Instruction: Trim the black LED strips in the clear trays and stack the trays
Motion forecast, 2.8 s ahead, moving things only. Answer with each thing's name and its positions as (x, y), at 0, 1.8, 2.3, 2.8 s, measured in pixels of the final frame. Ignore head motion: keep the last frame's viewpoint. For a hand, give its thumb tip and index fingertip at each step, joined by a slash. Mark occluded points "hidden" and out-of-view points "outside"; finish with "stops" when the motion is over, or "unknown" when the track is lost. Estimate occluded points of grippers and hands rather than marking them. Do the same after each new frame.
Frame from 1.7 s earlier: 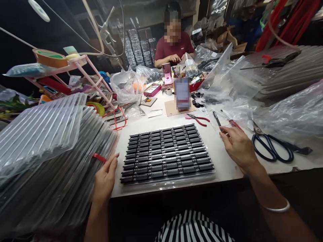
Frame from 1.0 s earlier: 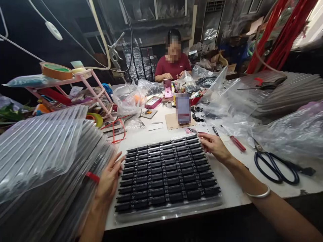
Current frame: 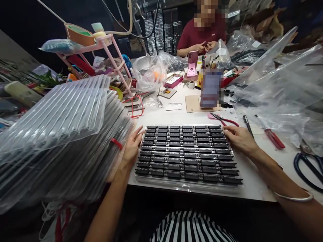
clear tray of black LED strips: (186, 155) (186, 163) stops
clear ribbed plastic tray cover: (58, 114) (63, 97) (190, 163) (189, 152)
left hand: (143, 134)/(142, 126) (109, 160)/(105, 145) (116, 159)/(124, 151) (138, 150)/(139, 143)
right hand: (222, 130)/(219, 129) (258, 159)/(255, 151) (249, 153)/(247, 125) unknown

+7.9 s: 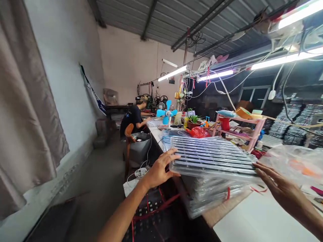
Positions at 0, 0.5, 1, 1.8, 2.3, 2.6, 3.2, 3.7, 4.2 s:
clear tray of black LED strips: (212, 157) (215, 162) outside outside outside outside outside stops
left hand: (179, 172)/(181, 156) (173, 147)/(177, 141) (239, 159)/(235, 159) (260, 233)/(263, 227) (261, 240)/(264, 231) (259, 226)/(259, 224) (269, 226)/(266, 220) outside/(271, 229) (274, 241)/(263, 222)

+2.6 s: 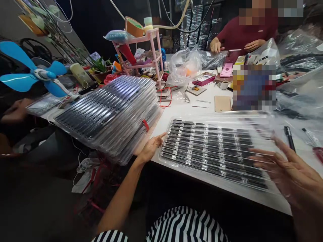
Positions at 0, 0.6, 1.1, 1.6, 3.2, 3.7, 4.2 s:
clear ribbed plastic tray cover: (217, 145) (251, 118) outside outside hidden hidden hidden
left hand: (161, 137)/(165, 132) (164, 133)/(165, 128) (170, 141)/(168, 131) (169, 138)/(166, 129) unknown
right hand: (275, 154)/(273, 138) (320, 165)/(308, 154) outside outside unknown

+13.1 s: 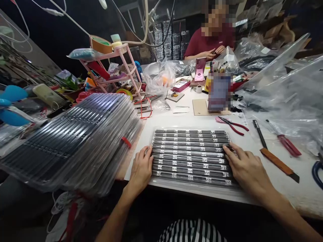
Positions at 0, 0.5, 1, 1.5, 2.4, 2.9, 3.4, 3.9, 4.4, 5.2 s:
clear tray of black LED strips: (191, 158) (202, 190) (202, 137) (185, 157) (188, 158) (191, 158) (187, 157) stops
clear ribbed plastic tray cover: (191, 157) (202, 189) (202, 127) hidden hidden hidden hidden hidden hidden hidden
clear ribbed plastic tray cover: hidden hidden (201, 138) (184, 155) (188, 155) (64, 98) (94, 114) stops
orange-handled knife: (279, 164) (279, 164) (279, 164) (279, 164) (279, 164) (279, 164) (279, 164) (279, 164) (273, 159) (277, 163)
red-handled screwdriver: (286, 143) (286, 143) (286, 143) (286, 143) (286, 143) (286, 143) (286, 143) (286, 143) (286, 143) (283, 137)
left hand: (152, 155)/(153, 145) (136, 190)/(150, 174) (137, 143)/(143, 141) (152, 142)/(148, 149) (143, 153)/(144, 144) (99, 141)/(80, 128) (133, 158)/(135, 145) (159, 179)/(148, 152) (152, 155)/(148, 141) (153, 155)/(147, 141)

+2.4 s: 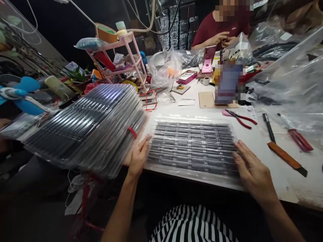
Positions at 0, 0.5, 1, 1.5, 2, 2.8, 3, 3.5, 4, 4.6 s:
clear ribbed plastic tray cover: (192, 145) (75, 84) (103, 102) stops
orange-handled knife: (287, 158) (287, 158) (287, 158) (287, 158) (280, 153) (284, 157) (284, 157) (284, 157) (284, 157) hidden
red-handled screwdriver: (298, 138) (298, 138) (298, 138) (298, 138) (298, 138) (294, 131) (312, 134) (235, 139) (185, 125) (195, 111)
left hand: (148, 142)/(149, 134) (109, 126)/(92, 112) (139, 145)/(140, 133) (163, 166)/(153, 142) (157, 144)/(153, 131) (158, 144)/(152, 131) (159, 145)/(154, 131) (160, 145)/(156, 132) (157, 144)/(154, 132) (154, 144)/(151, 131)

